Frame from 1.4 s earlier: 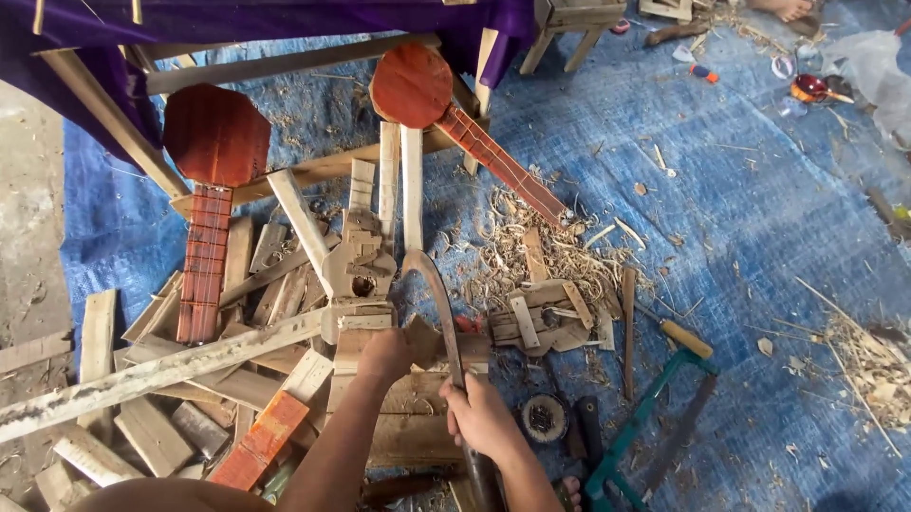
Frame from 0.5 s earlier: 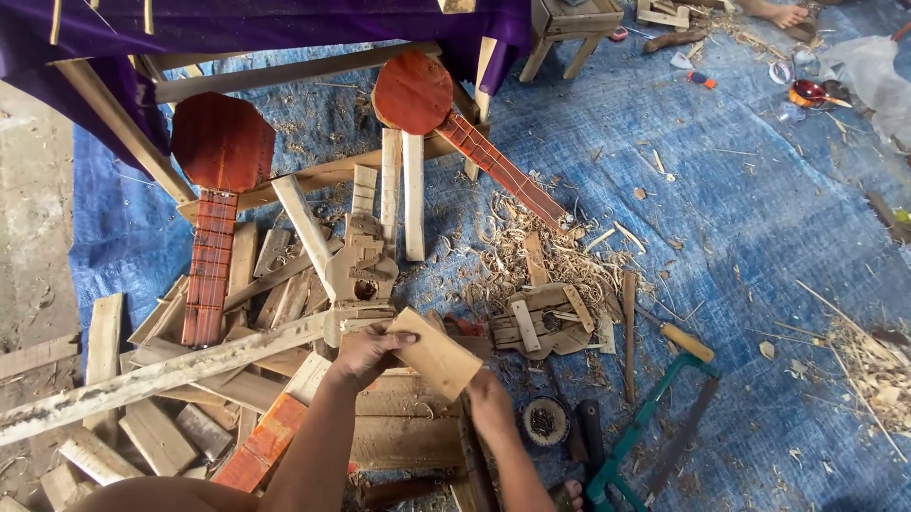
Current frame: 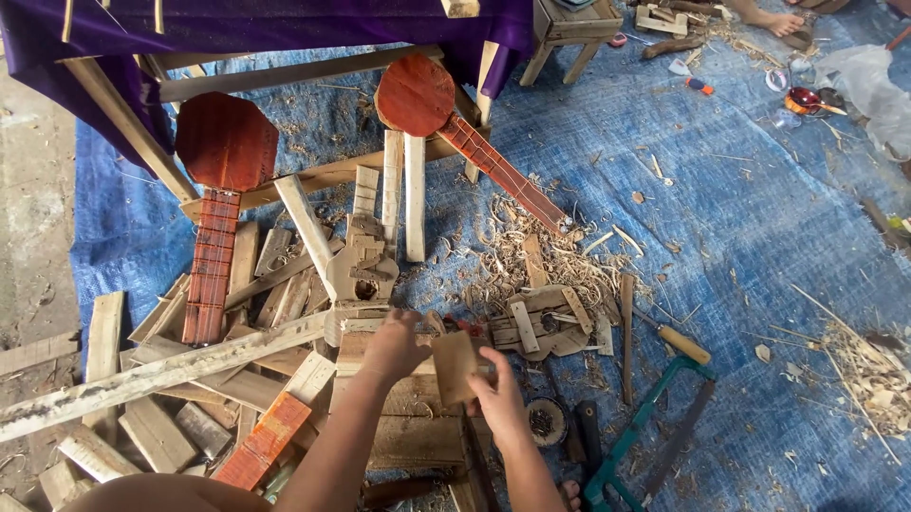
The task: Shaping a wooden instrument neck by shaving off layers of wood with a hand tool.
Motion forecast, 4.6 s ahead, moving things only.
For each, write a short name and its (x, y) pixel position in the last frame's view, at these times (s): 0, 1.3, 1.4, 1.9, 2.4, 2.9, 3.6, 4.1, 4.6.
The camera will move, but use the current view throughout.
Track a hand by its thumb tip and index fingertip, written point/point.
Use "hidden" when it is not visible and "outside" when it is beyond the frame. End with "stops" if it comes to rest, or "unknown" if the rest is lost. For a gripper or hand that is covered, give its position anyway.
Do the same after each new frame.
long hooked machete: (468, 434) (446, 376) (443, 385) (446, 389) (443, 397) (449, 394) (452, 390) (449, 394) (445, 400)
small flat wooden board: (457, 367) (408, 330) (407, 330) (411, 328) (412, 327) (423, 340) (431, 342) (424, 333) (423, 340)
left hand: (425, 353)/(426, 324) (384, 321)/(395, 328) (384, 321)/(396, 328) (393, 316)/(399, 324) (412, 309)/(399, 309) (423, 310)/(404, 309) (428, 308)/(417, 304) (418, 310)/(406, 296) (419, 308)/(406, 296)
right hand: (471, 376)/(481, 352) (443, 402)/(437, 407) (438, 411)/(436, 418) (439, 414)/(438, 421) (434, 415)/(435, 426) (446, 413)/(445, 423) (447, 410)/(444, 420) (440, 415)/(433, 424) (437, 415)/(442, 434)

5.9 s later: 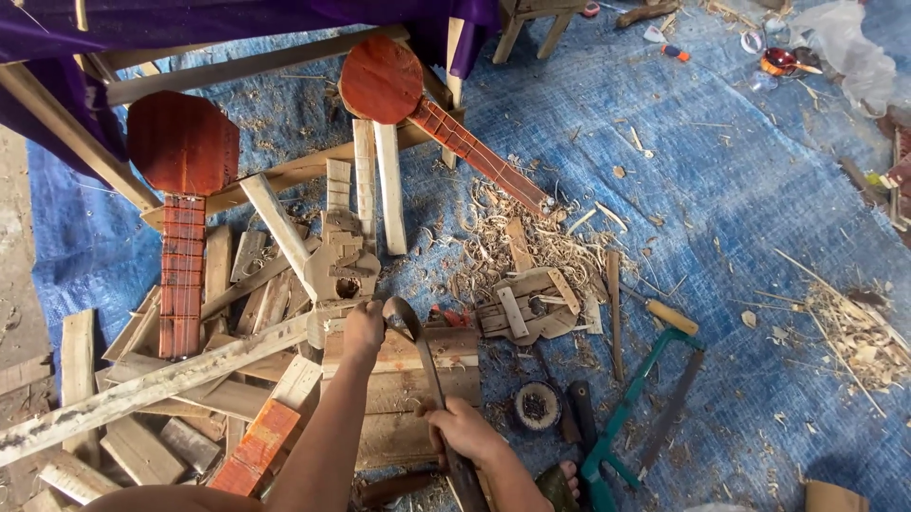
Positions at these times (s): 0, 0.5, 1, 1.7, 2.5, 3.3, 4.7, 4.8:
long hooked machete: (436, 391) (440, 387) (444, 389) (455, 387) (461, 375) (420, 393) (436, 387) (427, 393)
left hand: (376, 304)/(380, 315) (383, 301)/(392, 321) (383, 302)/(388, 315) (379, 304)/(383, 327) (370, 302)/(386, 298) (367, 317)/(373, 333) (373, 315)/(381, 329) (370, 312)/(375, 324)
right hand: (430, 414)/(421, 423) (438, 411)/(441, 417) (434, 415)/(423, 422) (448, 407)/(446, 418) (447, 398)/(438, 394) (413, 421)/(420, 431) (429, 404)/(437, 431) (423, 411)/(425, 428)

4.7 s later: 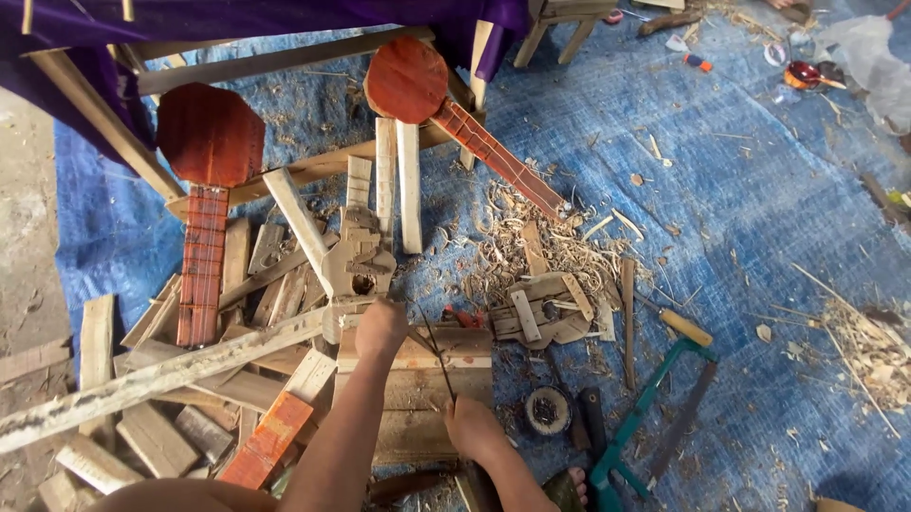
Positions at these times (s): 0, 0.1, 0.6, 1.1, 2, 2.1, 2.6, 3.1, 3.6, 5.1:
right hand: (442, 408)/(450, 435) (437, 415)/(438, 432) (442, 408)/(443, 421) (440, 406)/(441, 425) (436, 408)/(445, 432) (436, 411)/(442, 433) (431, 419)/(436, 429) (433, 421)/(437, 434) (439, 412)/(439, 431) (438, 409)/(443, 418)

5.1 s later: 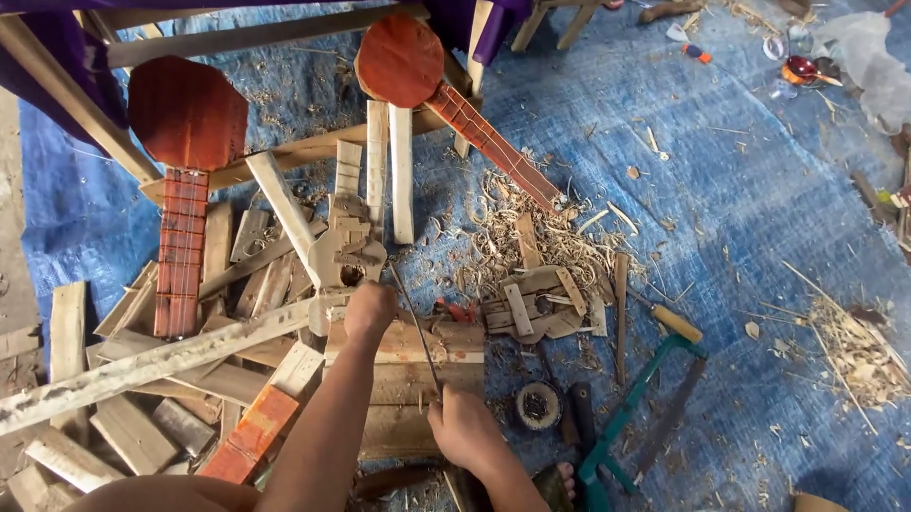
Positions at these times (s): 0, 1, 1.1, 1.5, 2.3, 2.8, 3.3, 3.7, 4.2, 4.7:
long hooked machete: (434, 375) (447, 382) (448, 373) (443, 372) (446, 378) (452, 367) (457, 363) (449, 378) (442, 378) (451, 363)
small flat wooden board: (406, 319) (425, 331) (424, 320) (422, 324) (421, 331) (414, 322) (411, 317) (407, 311) (412, 321) (409, 313)
right hand: (428, 405)/(434, 414) (438, 387)/(446, 413) (437, 391)/(437, 408) (442, 385)/(446, 402) (440, 389)/(449, 411) (443, 385)/(439, 396) (447, 390)/(430, 388) (440, 401)/(433, 417) (441, 391)/(446, 412) (444, 389)/(427, 381)

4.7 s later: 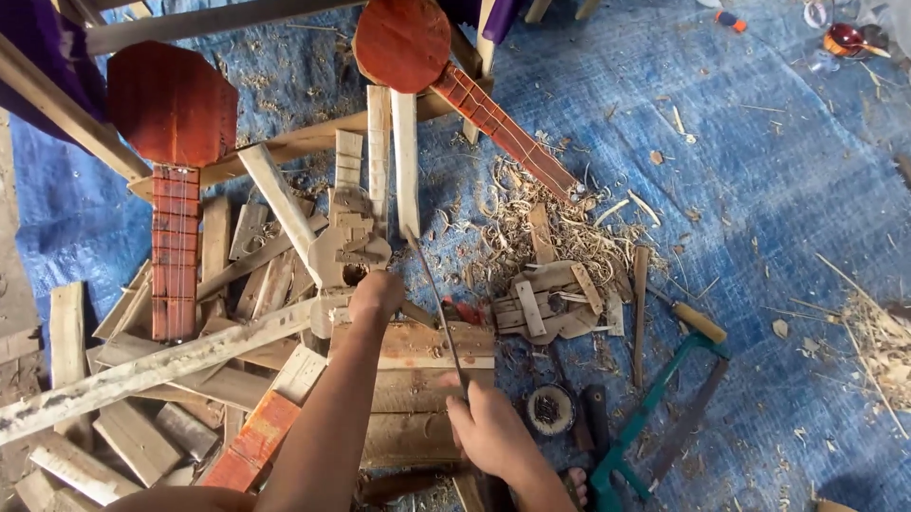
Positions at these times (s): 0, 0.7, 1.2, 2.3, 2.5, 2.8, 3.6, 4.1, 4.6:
long hooked machete: (458, 370) (462, 393) (483, 399) (462, 398) (472, 388) (475, 386) (463, 393) stops
small flat wooden board: (414, 313) (402, 332) (403, 348) (435, 356) (439, 341) (428, 330) stops
left hand: (393, 283)/(402, 302) (372, 331)/(376, 319) (377, 348)/(382, 341) (435, 357)/(424, 350) (433, 347)/(418, 356) (433, 336)/(418, 350) (436, 345)/(418, 356) (425, 342)/(419, 363) (425, 345)/(423, 366)
right hand: (451, 397)/(433, 388) (451, 403)/(437, 411) (470, 406)/(460, 424) (449, 416)/(441, 413) (458, 406)/(452, 408) (459, 405)/(446, 396) (445, 414)/(442, 413) (448, 411)/(442, 414) (456, 413)/(449, 414)

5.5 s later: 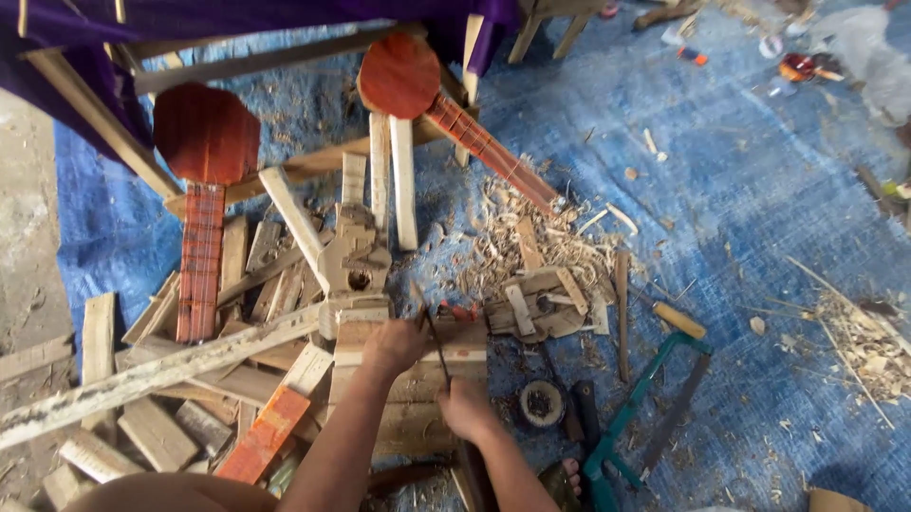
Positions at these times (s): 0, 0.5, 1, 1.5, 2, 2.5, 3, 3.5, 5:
long hooked machete: (447, 375) (449, 369) (437, 385) (443, 385) (453, 389) (463, 422) (458, 407) (469, 376) (438, 375)
small flat wooden board: (420, 323) (410, 331) (404, 335) (403, 338) (392, 339) (438, 351) (430, 329) (407, 338) (408, 324)
left hand: (430, 330)/(413, 349) (406, 337)/(397, 343) (393, 344)/(390, 353) (393, 346)/(391, 353) (381, 358)/(376, 365) (404, 349)/(402, 320) (419, 345)/(437, 330) (401, 344)/(396, 345) (384, 329)/(389, 332)
right hand: (437, 391)/(445, 412) (443, 391)/(442, 401) (431, 403)/(438, 420) (437, 409)/(445, 420) (442, 397)/(447, 409) (456, 374)/(454, 370) (443, 371)/(437, 363) (458, 384)/(448, 377) (435, 397)/(430, 398)

